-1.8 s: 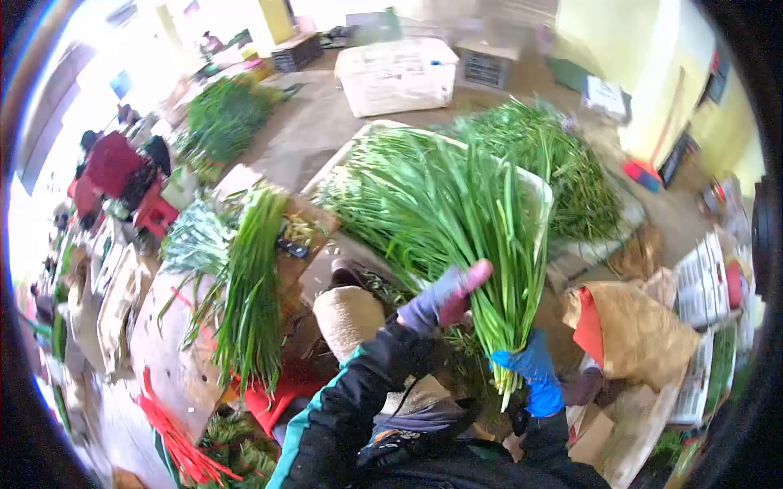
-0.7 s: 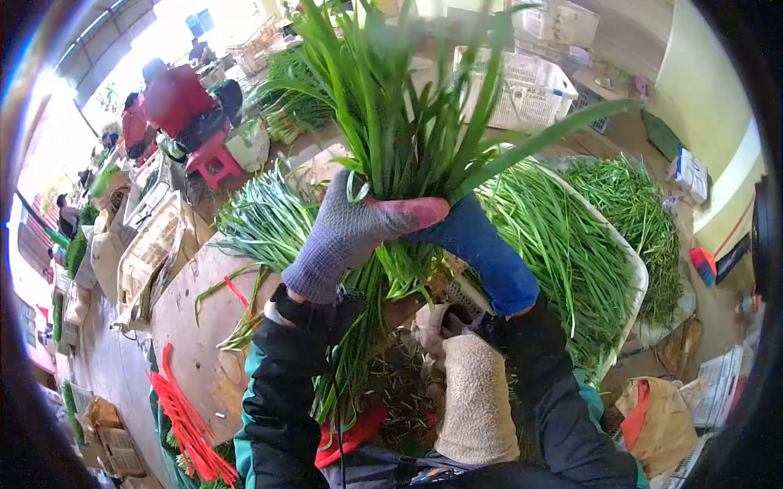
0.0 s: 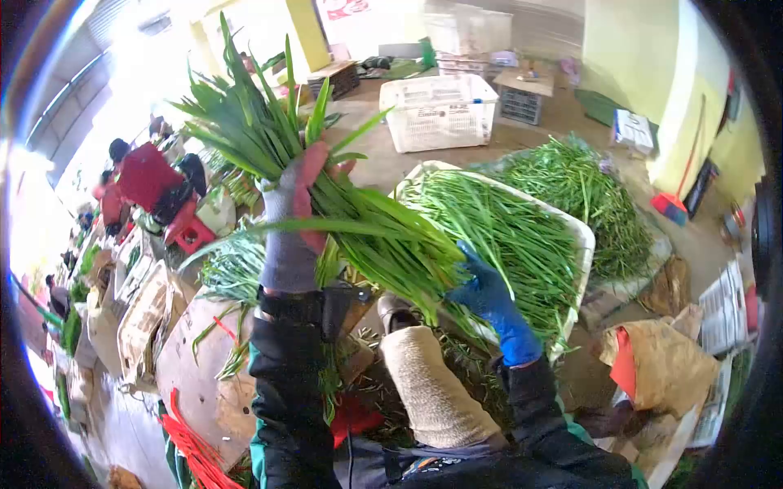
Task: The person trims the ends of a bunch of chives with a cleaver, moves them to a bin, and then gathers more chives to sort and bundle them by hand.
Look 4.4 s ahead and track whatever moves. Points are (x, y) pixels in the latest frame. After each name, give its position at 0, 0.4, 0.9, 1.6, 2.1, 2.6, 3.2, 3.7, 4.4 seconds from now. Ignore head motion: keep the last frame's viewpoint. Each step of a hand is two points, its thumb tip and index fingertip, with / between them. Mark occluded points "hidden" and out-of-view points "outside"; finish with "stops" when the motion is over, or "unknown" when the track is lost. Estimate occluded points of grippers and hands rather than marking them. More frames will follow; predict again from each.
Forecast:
bunch of green chives: (343, 208) (438, 355) (414, 385) (397, 386) (401, 380) (397, 381) (403, 395) (403, 388) (403, 385)
left hand: (317, 153)/(316, 140) (419, 358)/(421, 335) (352, 390)/(355, 379) (338, 394)/(337, 379) (343, 389)/(347, 383) (337, 393)/(342, 385) (350, 401)/(354, 383) (341, 394)/(346, 377) (335, 396)/(344, 385)
right hand: (452, 291)/(462, 249) (548, 333)/(546, 318) (599, 391)/(594, 392) (489, 399)/(492, 397) (535, 389)/(534, 371) (577, 350)/(578, 355) (438, 399)/(441, 377) (530, 366)/(524, 362) (498, 413)/(499, 395)

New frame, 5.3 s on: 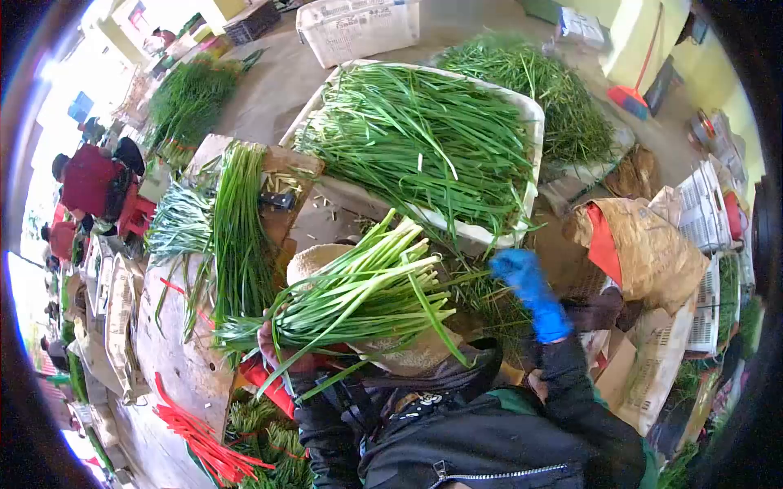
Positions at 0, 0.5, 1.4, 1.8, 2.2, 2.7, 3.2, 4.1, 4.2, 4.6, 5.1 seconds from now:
bunch of green chives: (339, 302) (343, 299) (349, 302) (350, 299) (348, 301) stops
left hand: (267, 326)/(270, 309) (270, 319)/(275, 306) (274, 319)/(279, 307) (278, 317)/(283, 306) (279, 316)/(283, 306) (279, 318)/(284, 310) (274, 334)/(280, 319) (281, 342)/(293, 321) (281, 341)/(294, 321) (282, 352)/(293, 329) (294, 339)/(288, 323)
right hand: (491, 263)/(496, 268) (441, 258)/(435, 252) (436, 295)/(434, 291) (462, 278)/(458, 273) (486, 265)/(482, 264) (472, 267)/(469, 267) (477, 245)/(475, 250) (556, 280)/(559, 269) (556, 281)/(561, 261) (500, 275)/(502, 272) (440, 299)/(438, 280)

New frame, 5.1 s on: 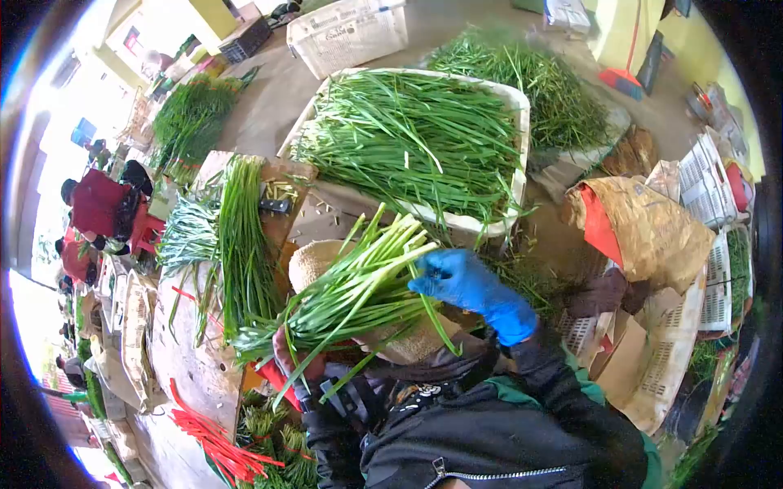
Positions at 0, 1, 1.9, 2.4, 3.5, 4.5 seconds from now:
bunch of green chives: (343, 297) (356, 326) (354, 318) (371, 311) (346, 301) (340, 309)
left hand: (293, 332)/(288, 317) (282, 346)/(306, 331) (295, 355)/(290, 341) (311, 341)/(306, 334) (286, 331)/(280, 321) (270, 347)/(279, 329)
right hand: (424, 284)/(422, 267) (413, 214)/(416, 218) (434, 267)/(443, 269) (486, 288)/(492, 291) (491, 233)/(495, 231) (419, 261)/(416, 258)

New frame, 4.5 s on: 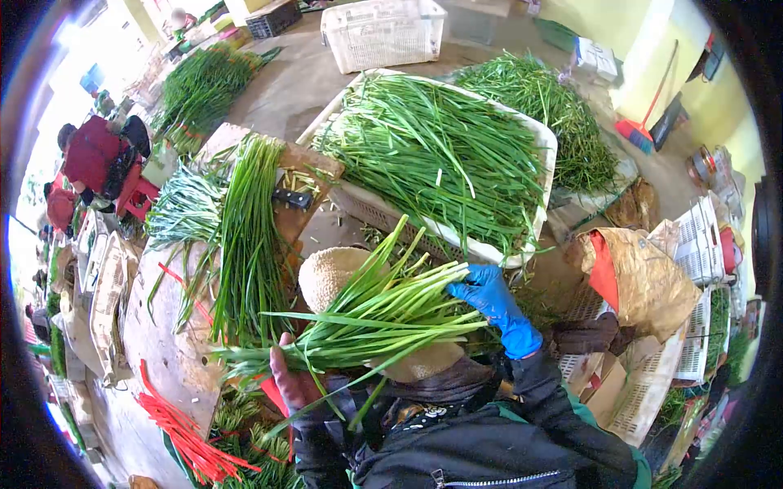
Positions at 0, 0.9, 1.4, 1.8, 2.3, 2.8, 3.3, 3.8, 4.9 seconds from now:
bunch of green chives: (361, 324) (369, 322) (358, 326) (357, 328) (352, 344) (357, 340) (357, 337) (369, 337) (366, 344)
left hand: (275, 355)/(285, 334) (284, 337)/(284, 331) (286, 337)/(285, 326) (285, 342)/(284, 329) (292, 362)/(296, 345) (295, 352)/(295, 339) (294, 344)/(295, 336) (299, 341)/(298, 334) (303, 360)/(303, 348)
right hand: (449, 285)/(445, 281) (478, 291)/(473, 273) (435, 304)/(435, 304) (571, 275)/(574, 270) (440, 275)/(445, 261) (504, 237)/(503, 237) (431, 267)/(430, 263) (488, 257)/(486, 253) (469, 249)/(461, 248)

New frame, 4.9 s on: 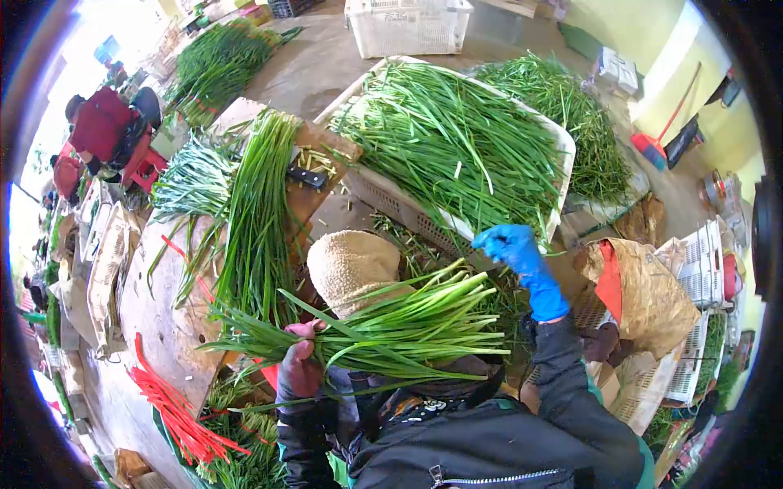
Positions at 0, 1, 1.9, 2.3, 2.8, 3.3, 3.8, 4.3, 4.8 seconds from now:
bunch of green chives: (373, 334) (378, 334) (365, 334) (368, 334) (360, 324) (345, 298) (372, 324) (362, 290) (362, 289)
left hand: (307, 346)/(308, 333) (310, 344)/(311, 330) (307, 351)/(306, 335) (313, 351)/(311, 336) (304, 331)/(303, 314) (264, 314)/(264, 298) (306, 374)/(307, 358) (305, 346)/(294, 333) (314, 341)/(310, 325)
right hand: (485, 245)/(476, 244) (496, 256)/(491, 256) (428, 242)/(429, 250) (441, 259)/(440, 259) (502, 236)/(502, 243) (508, 292)/(515, 299) (435, 235)/(431, 230) (491, 235)/(488, 233) (377, 339)/(379, 336)

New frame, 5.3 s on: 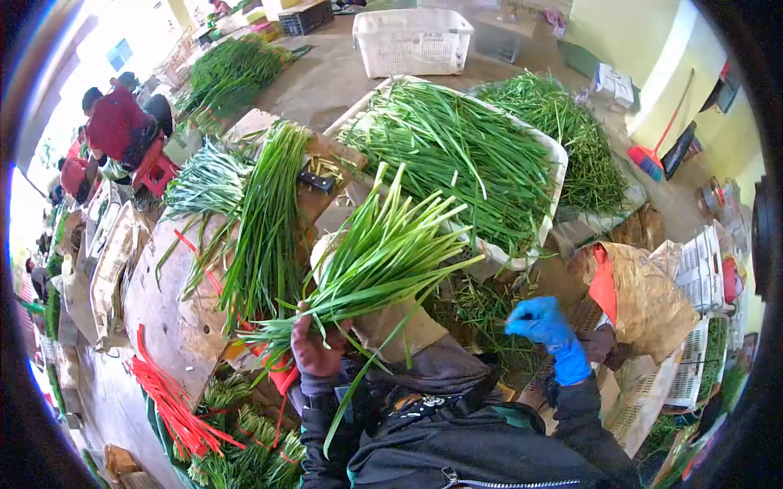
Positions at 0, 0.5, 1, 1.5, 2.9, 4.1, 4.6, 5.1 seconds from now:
right hand: (504, 330)/(506, 328) (470, 315)/(481, 316) (430, 257)/(429, 248) (396, 242)/(400, 245) (404, 249)/(404, 244) (484, 245)/(482, 248) (454, 270)/(452, 258) (486, 251)/(485, 252)

